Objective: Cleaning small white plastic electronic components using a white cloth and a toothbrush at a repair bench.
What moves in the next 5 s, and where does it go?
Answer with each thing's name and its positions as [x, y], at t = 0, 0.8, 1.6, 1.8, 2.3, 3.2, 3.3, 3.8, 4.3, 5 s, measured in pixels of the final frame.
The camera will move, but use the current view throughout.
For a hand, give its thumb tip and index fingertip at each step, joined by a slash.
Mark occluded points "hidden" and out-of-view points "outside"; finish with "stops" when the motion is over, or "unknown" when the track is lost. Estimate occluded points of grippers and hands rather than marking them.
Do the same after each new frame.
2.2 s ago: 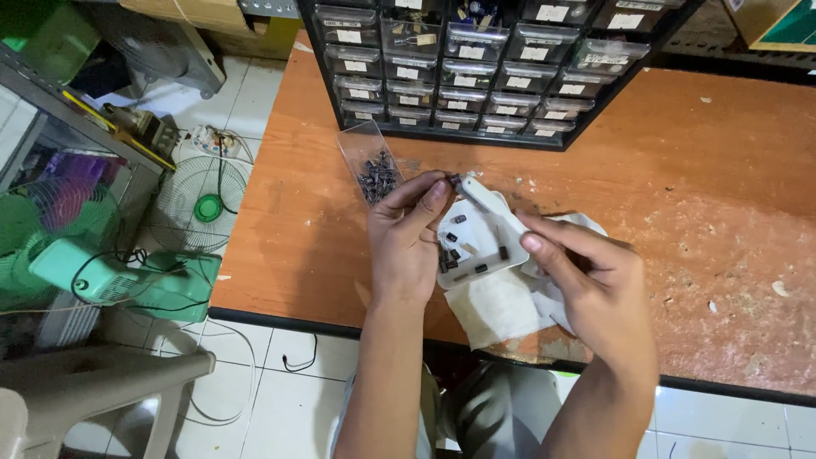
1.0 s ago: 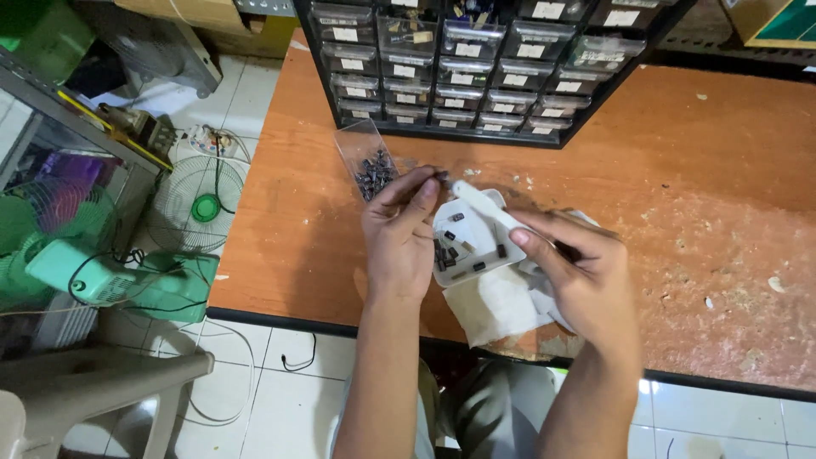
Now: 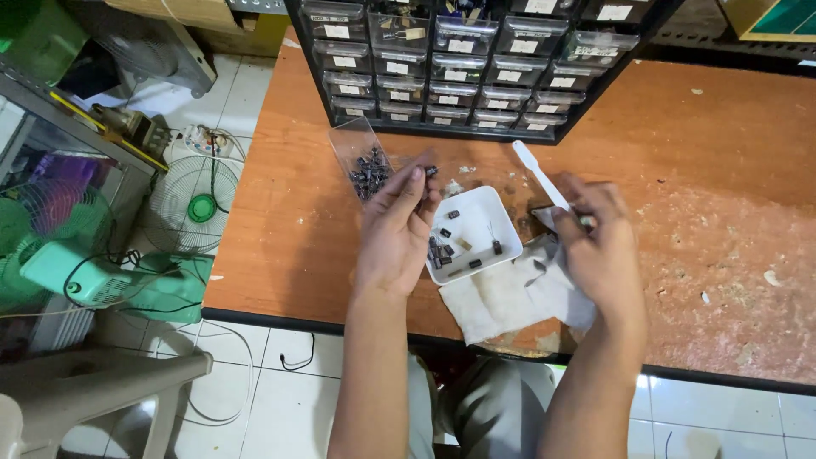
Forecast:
white toothbrush: [552, 191] [521, 189] stops
stained white cloth: [529, 288] [534, 249] [505, 254] [500, 254] [497, 252] [484, 260] [484, 260] [480, 256] [472, 254] [470, 249]
small black capacitor: [431, 171] [459, 184] [483, 196] [494, 199] [488, 201] [498, 219] [497, 219] [494, 206] [483, 201] [471, 195]
left hand: [419, 175]/[429, 156] [453, 190]/[469, 165] [473, 195]/[496, 178] [490, 198]/[505, 179] [487, 198]/[487, 193] [499, 219]/[496, 214] [497, 217]/[495, 210] [491, 206]/[490, 203] [487, 199]/[480, 192] [470, 190]/[466, 185]
right hand: [560, 214]/[567, 181] [557, 200]/[555, 189] [519, 204]/[546, 199] [534, 187]/[522, 224] [536, 217]/[532, 209] [508, 226]/[508, 216] [508, 220]/[507, 218] [506, 214]/[508, 206] [495, 210]/[499, 198] [495, 205]/[502, 197]

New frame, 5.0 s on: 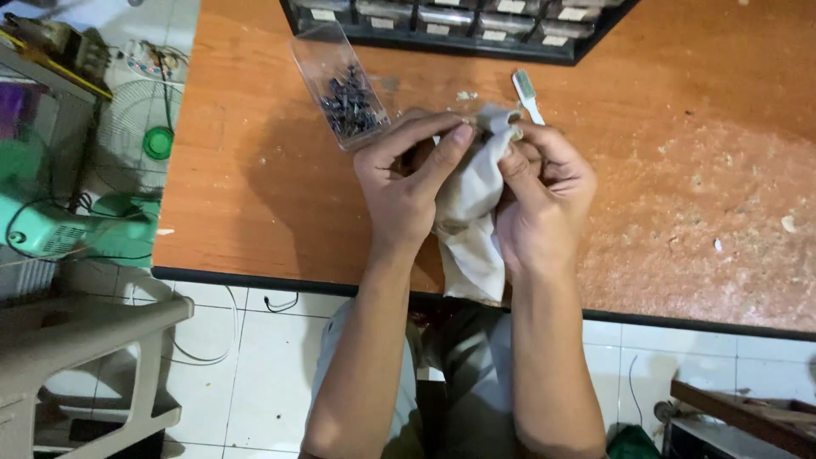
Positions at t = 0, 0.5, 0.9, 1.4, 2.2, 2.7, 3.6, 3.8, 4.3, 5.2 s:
stained white cloth: [472, 198] [468, 205] [469, 207] [470, 203] [473, 204] [477, 201] [469, 197] [466, 199] [472, 197] [557, 187]
small black capacitor: [477, 130] [473, 142] hidden hidden hidden [490, 160] [472, 140] hidden hidden [419, 110]
left hand: [477, 122]/[472, 116] [461, 128]/[458, 123] [471, 139]/[471, 133] [483, 140]/[482, 125] [479, 140]/[480, 132] [481, 137]/[489, 128] [470, 138]/[471, 128] [471, 143]/[476, 127] [468, 146]/[476, 132] [414, 119]/[418, 103]
right hand: [501, 142]/[510, 132] [492, 152]/[501, 134] [477, 155]/[487, 136] [495, 147]/[499, 139] [487, 161]/[496, 144] [498, 169]/[509, 151] [474, 159]/[476, 164] [466, 150]/[486, 132] [482, 148]/[491, 135] [761, 178]/[760, 184]

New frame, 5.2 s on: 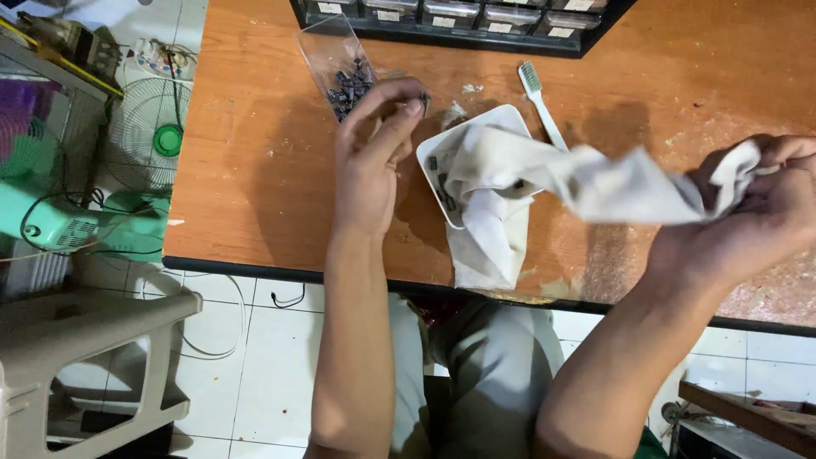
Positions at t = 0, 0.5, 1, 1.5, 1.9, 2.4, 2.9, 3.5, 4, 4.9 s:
white toothbrush: [548, 121] [548, 121] [651, 107] [521, 140] [520, 137] [472, 144] [478, 139] [468, 148] [497, 144] [497, 144]
stained white cloth: [561, 179] [515, 199] [481, 208] stops
small black capacitor: [425, 101] [349, 83] hidden hidden hidden hidden hidden hidden hidden hidden
small black capacitor: hidden hidden hidden [440, 135] [477, 138] [405, 105] [416, 115] [407, 116] [394, 113] [419, 99]
left hand: [419, 110]/[423, 94] [349, 94]/[343, 62] [334, 103]/[316, 46] [426, 122]/[406, 47] [470, 134]/[470, 85] [394, 106]/[411, 93] [396, 114]/[411, 101] [386, 114]/[397, 99] [378, 119]/[389, 105] [405, 110]/[411, 92]
right hand: [767, 168]/[766, 174] [560, 162]/[565, 130] [636, 122]/[665, 82] [467, 158]/[492, 141] [484, 145]/[490, 144] [486, 147]/[466, 124] [489, 143]/[481, 120] [475, 152]/[462, 126] [503, 154]/[498, 130] [502, 151]/[491, 129]

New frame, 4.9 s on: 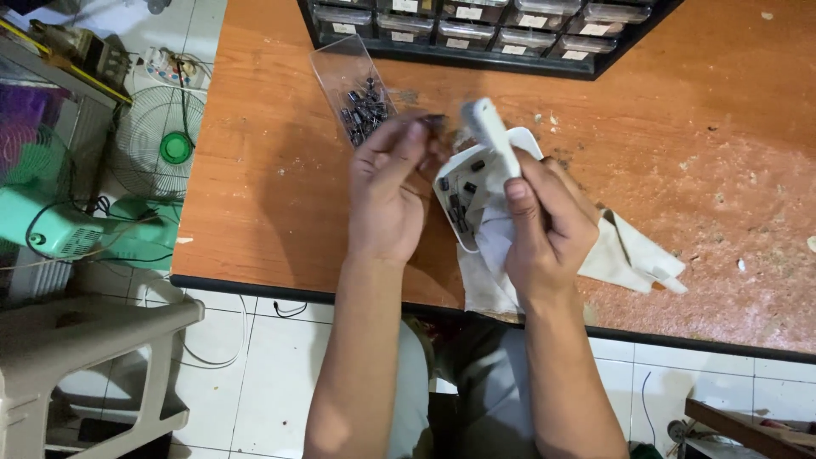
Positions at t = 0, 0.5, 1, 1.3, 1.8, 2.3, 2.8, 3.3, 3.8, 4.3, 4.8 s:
white toothbrush: [516, 177] [505, 175] [507, 175] [508, 169] [511, 171] [513, 170] [515, 164] [499, 172] [501, 170] [532, 178] [536, 183]
small black capacitor: [432, 122] [422, 114] [416, 115] [493, 153] [486, 145] [492, 150] [472, 141] [440, 128] [440, 116] [443, 121] [457, 129]
left hand: [418, 133]/[425, 115] [410, 129]/[413, 111] [405, 131]/[408, 116] [483, 156]/[482, 146] [478, 143]/[477, 131] [484, 154]/[481, 145] [465, 142]/[463, 129] [433, 135]/[429, 125] [436, 132]/[432, 106] [436, 134]/[432, 112] [448, 142]/[451, 120]
right hand: [517, 177]/[505, 154] [506, 177]/[491, 161] [504, 178]/[492, 160] [509, 169]/[496, 149] [515, 174]/[499, 156] [515, 172]/[500, 156] [519, 170]/[506, 151] [498, 177]/[486, 163] [502, 173]/[490, 156] [528, 180]/[516, 158] [534, 188]/[522, 169]

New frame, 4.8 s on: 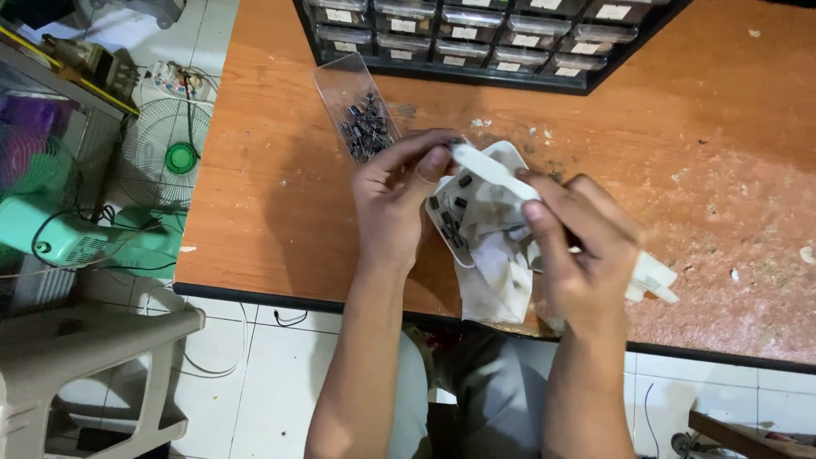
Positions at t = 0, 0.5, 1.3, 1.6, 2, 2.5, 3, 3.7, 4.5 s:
white toothbrush: [530, 195] [528, 193] [507, 191] [508, 180] [512, 182] [526, 188] [538, 184] [496, 190] [506, 191]
small black capacitor: [454, 143] [438, 134] [440, 136] [455, 141] [454, 145] [441, 137] [440, 134] [422, 128] [460, 159]
left hand: [445, 155]/[448, 134] [437, 146]/[418, 117] [436, 145]/[404, 181] [458, 150]/[420, 194] [456, 154]/[420, 197] [433, 146]/[413, 154] [430, 141]/[424, 127] [416, 139]/[419, 121] [455, 156]/[455, 146]
right hand: [528, 200]/[516, 181] [523, 195]/[512, 172] [510, 200]/[497, 184] [508, 187]/[498, 171] [515, 188]/[498, 171] [525, 194]/[513, 174] [531, 186]/[523, 166] [492, 196]/[485, 176] [498, 191]/[492, 172]

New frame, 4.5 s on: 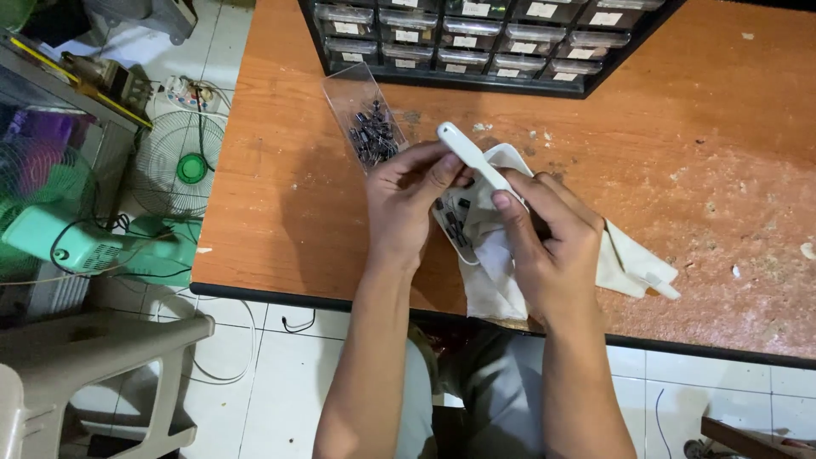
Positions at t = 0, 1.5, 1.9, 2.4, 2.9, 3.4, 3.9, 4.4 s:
white toothbrush: [506, 190] [510, 179] [515, 175] [505, 180] [545, 171] [530, 177] [508, 196] [574, 169]
small black capacitor: [462, 161] [485, 157] [471, 150] [469, 154] [437, 136] [426, 152] [446, 162] [461, 158]
left hand: [456, 158]/[457, 149] [486, 168]/[457, 172] [475, 159]/[442, 172] [474, 158]/[443, 164] [440, 146]/[436, 129] [448, 153]/[429, 139] [460, 161]/[424, 157] [466, 158]/[437, 172]
right hand: [498, 190]/[492, 172] [512, 194]/[498, 180] [512, 186]/[505, 173] [505, 189]/[491, 177] [546, 178]/[528, 167] [530, 183]/[514, 174] [505, 205]/[495, 189] [567, 176]/[566, 171]

